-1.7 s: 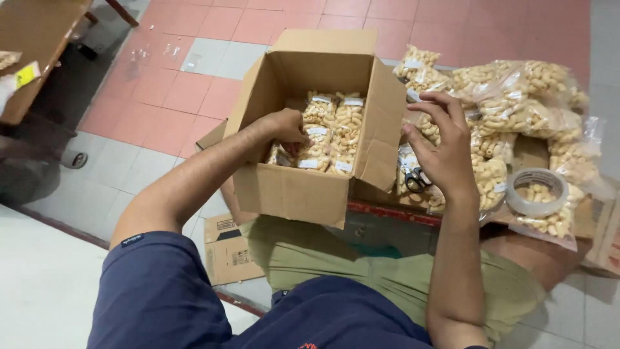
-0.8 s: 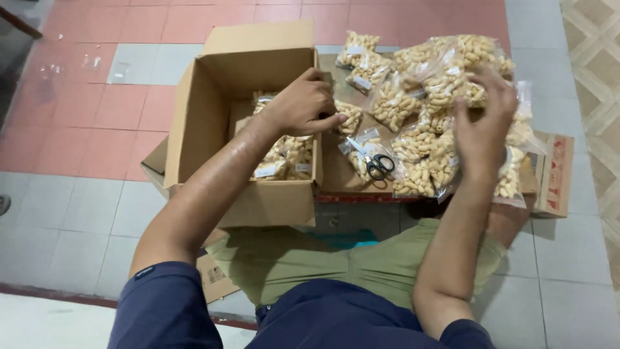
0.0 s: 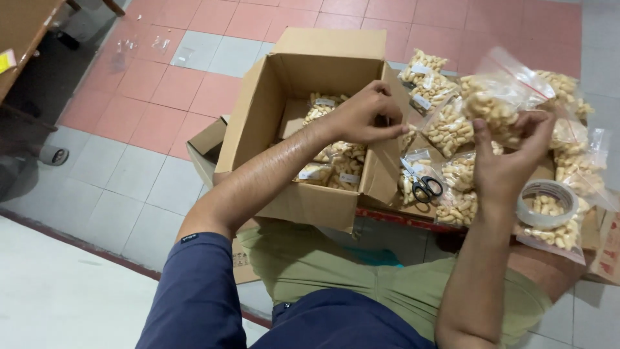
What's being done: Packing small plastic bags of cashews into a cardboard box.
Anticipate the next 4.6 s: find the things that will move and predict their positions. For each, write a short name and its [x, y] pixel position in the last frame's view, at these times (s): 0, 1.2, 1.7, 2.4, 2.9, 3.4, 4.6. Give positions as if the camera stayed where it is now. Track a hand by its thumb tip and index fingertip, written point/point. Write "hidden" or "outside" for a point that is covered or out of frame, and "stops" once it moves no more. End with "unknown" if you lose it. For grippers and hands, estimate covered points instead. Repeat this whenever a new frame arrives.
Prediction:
small zip bag of cashews with red seal: [499, 99] [432, 102] [436, 111] [428, 116] [427, 123] [424, 125] [433, 113]
left hand: [410, 131]/[392, 134] [409, 114]/[403, 120] [407, 126]/[421, 106] [408, 123]/[412, 117] [409, 129]/[421, 104] [410, 132]/[411, 123] [413, 127]/[423, 97]
right hand: [480, 116]/[519, 115] [424, 124]/[436, 106] [442, 118]/[443, 115] [420, 123]/[437, 109] [415, 123]/[423, 115] [416, 124]/[426, 122] [415, 136]/[444, 101]

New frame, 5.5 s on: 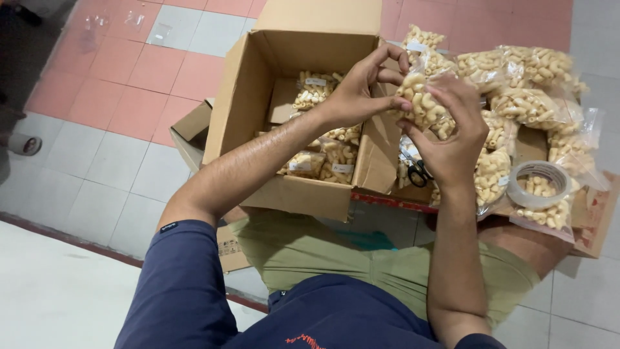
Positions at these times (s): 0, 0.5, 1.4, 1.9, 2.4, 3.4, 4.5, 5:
small zip bag of cashews with red seal: [426, 99] [429, 107] [307, 66] [280, 127] [279, 134] [266, 124] stops
small zip bag of cashews with red seal: hidden hidden hidden hidden hidden [406, 120] [435, 88] [436, 98]
left hand: [411, 105]/[408, 71] [415, 123]/[438, 70] [287, 65]/[280, 54] [279, 123]/[269, 102] [283, 125]/[282, 123] [403, 151]/[375, 130] [399, 130]/[374, 121] [402, 117]/[383, 114]
right hand: [398, 118]/[432, 84] [405, 116]/[432, 105] [418, 108]/[439, 84] [414, 112]/[424, 93] [415, 114]/[422, 96] [525, 129]/[554, 99] [420, 108]/[458, 84] [447, 102]/[443, 104]

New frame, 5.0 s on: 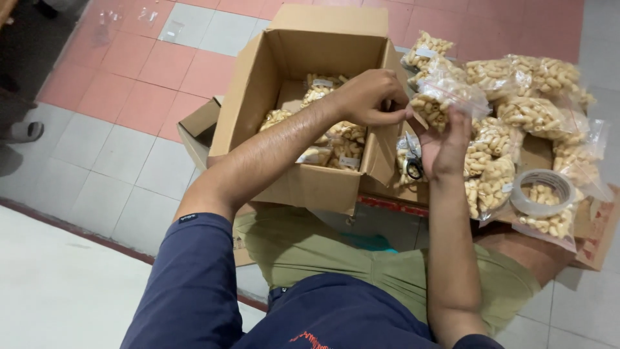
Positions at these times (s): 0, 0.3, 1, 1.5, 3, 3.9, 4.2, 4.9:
small zip bag of cashews with red seal: [443, 101] [431, 110] [425, 102] [424, 102] [427, 106] [435, 110] [439, 108] [443, 110]
left hand: [409, 118]/[390, 115] [408, 116]/[389, 112] [414, 76]/[407, 84] [412, 73]/[411, 81] [415, 115]/[432, 67] [414, 122]/[444, 73] [419, 113]/[442, 79] [425, 119]/[438, 84]
right hand: [453, 105]/[450, 107] [429, 111]/[433, 111] [435, 105]/[427, 97] [434, 102]/[429, 99] [402, 148]/[436, 91] [405, 122]/[442, 90] [416, 109]/[458, 88] [414, 111]/[456, 93]

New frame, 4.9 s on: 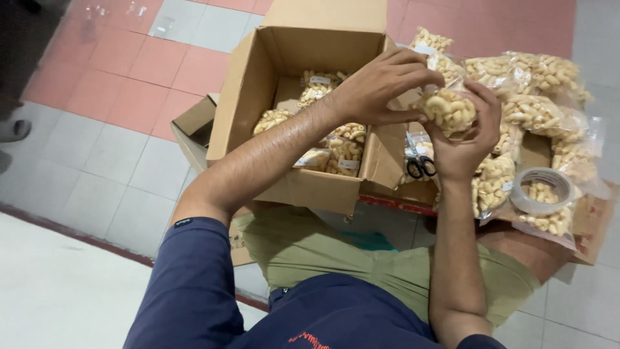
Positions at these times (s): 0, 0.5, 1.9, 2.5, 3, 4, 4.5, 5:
small zip bag of cashews with red seal: [448, 110] [453, 107] [291, 92] [286, 93] [289, 93] stops
small cashew bag with white label: [417, 155] [417, 155] [417, 155] [417, 155] [417, 155] [417, 155] [416, 142] [460, 117]
black-handled scissors: [418, 165] [418, 165] [418, 165] [417, 163] [460, 145] [534, 177] stops
left hand: [426, 118]/[441, 82] [429, 110]/[440, 77] [287, 84]/[295, 74] [284, 79]/[285, 84] [289, 77]/[287, 80] [292, 86]/[290, 81] [292, 83]/[290, 83] [288, 91]/[295, 86]
right hand: [417, 110]/[460, 92] [416, 109]/[455, 91] [440, 117]/[442, 105] [419, 173]/[440, 146] [453, 162]/[465, 148] [419, 162]/[433, 142] [408, 157]/[422, 119] [460, 117]/[484, 75]

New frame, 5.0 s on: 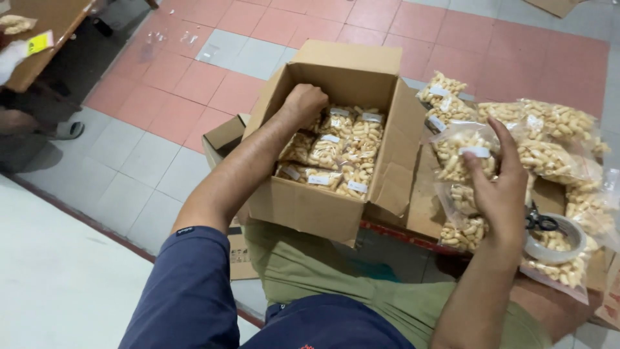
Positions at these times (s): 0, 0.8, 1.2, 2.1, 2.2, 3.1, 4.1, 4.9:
small cashew bag with white label: [465, 152] [401, 142] [393, 137] [390, 143] [391, 143] [414, 147] [412, 143] [349, 92]
left hand: [312, 116]/[319, 112] [392, 145]/[392, 126] [383, 130]/[386, 122] [380, 138]/[360, 114] [382, 138]/[366, 99] [402, 163]/[405, 123] [395, 155]/[398, 121] [336, 105]/[320, 75]
right hand: [465, 152]/[489, 116] [396, 162]/[405, 128] [401, 168]/[399, 142] [380, 164]/[407, 137] [381, 161]/[406, 138] [401, 156]/[434, 135] [408, 152]/[431, 133] [431, 144]/[448, 126]

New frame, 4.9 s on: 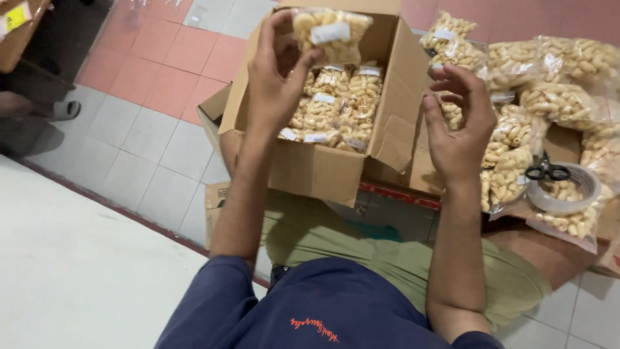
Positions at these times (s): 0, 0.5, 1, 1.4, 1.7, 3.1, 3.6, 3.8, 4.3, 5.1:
small cashew bag with white label: [330, 35] [330, 34] [363, 73] [367, 73] [366, 75] [362, 71] stops
fuller clear bag of cashews: [452, 111] [452, 111] [452, 111] [452, 111] [452, 111] [496, 74] [463, 91] [466, 89] [461, 91] [461, 96]
left hand: [320, 54]/[298, 18] [313, 39]/[311, 27] [360, 72]/[345, 67] [361, 72]/[352, 65] [356, 59]/[353, 66] [347, 37]/[329, 45] stops
right hand: [428, 92]/[446, 68] [424, 96]/[430, 74] [418, 95]/[421, 82] [436, 93]/[440, 81] [501, 100]/[505, 84] [469, 103]/[507, 72] [469, 91]/[479, 82] [468, 93]/[489, 82] [474, 93]/[489, 73] [487, 91]/[475, 83]

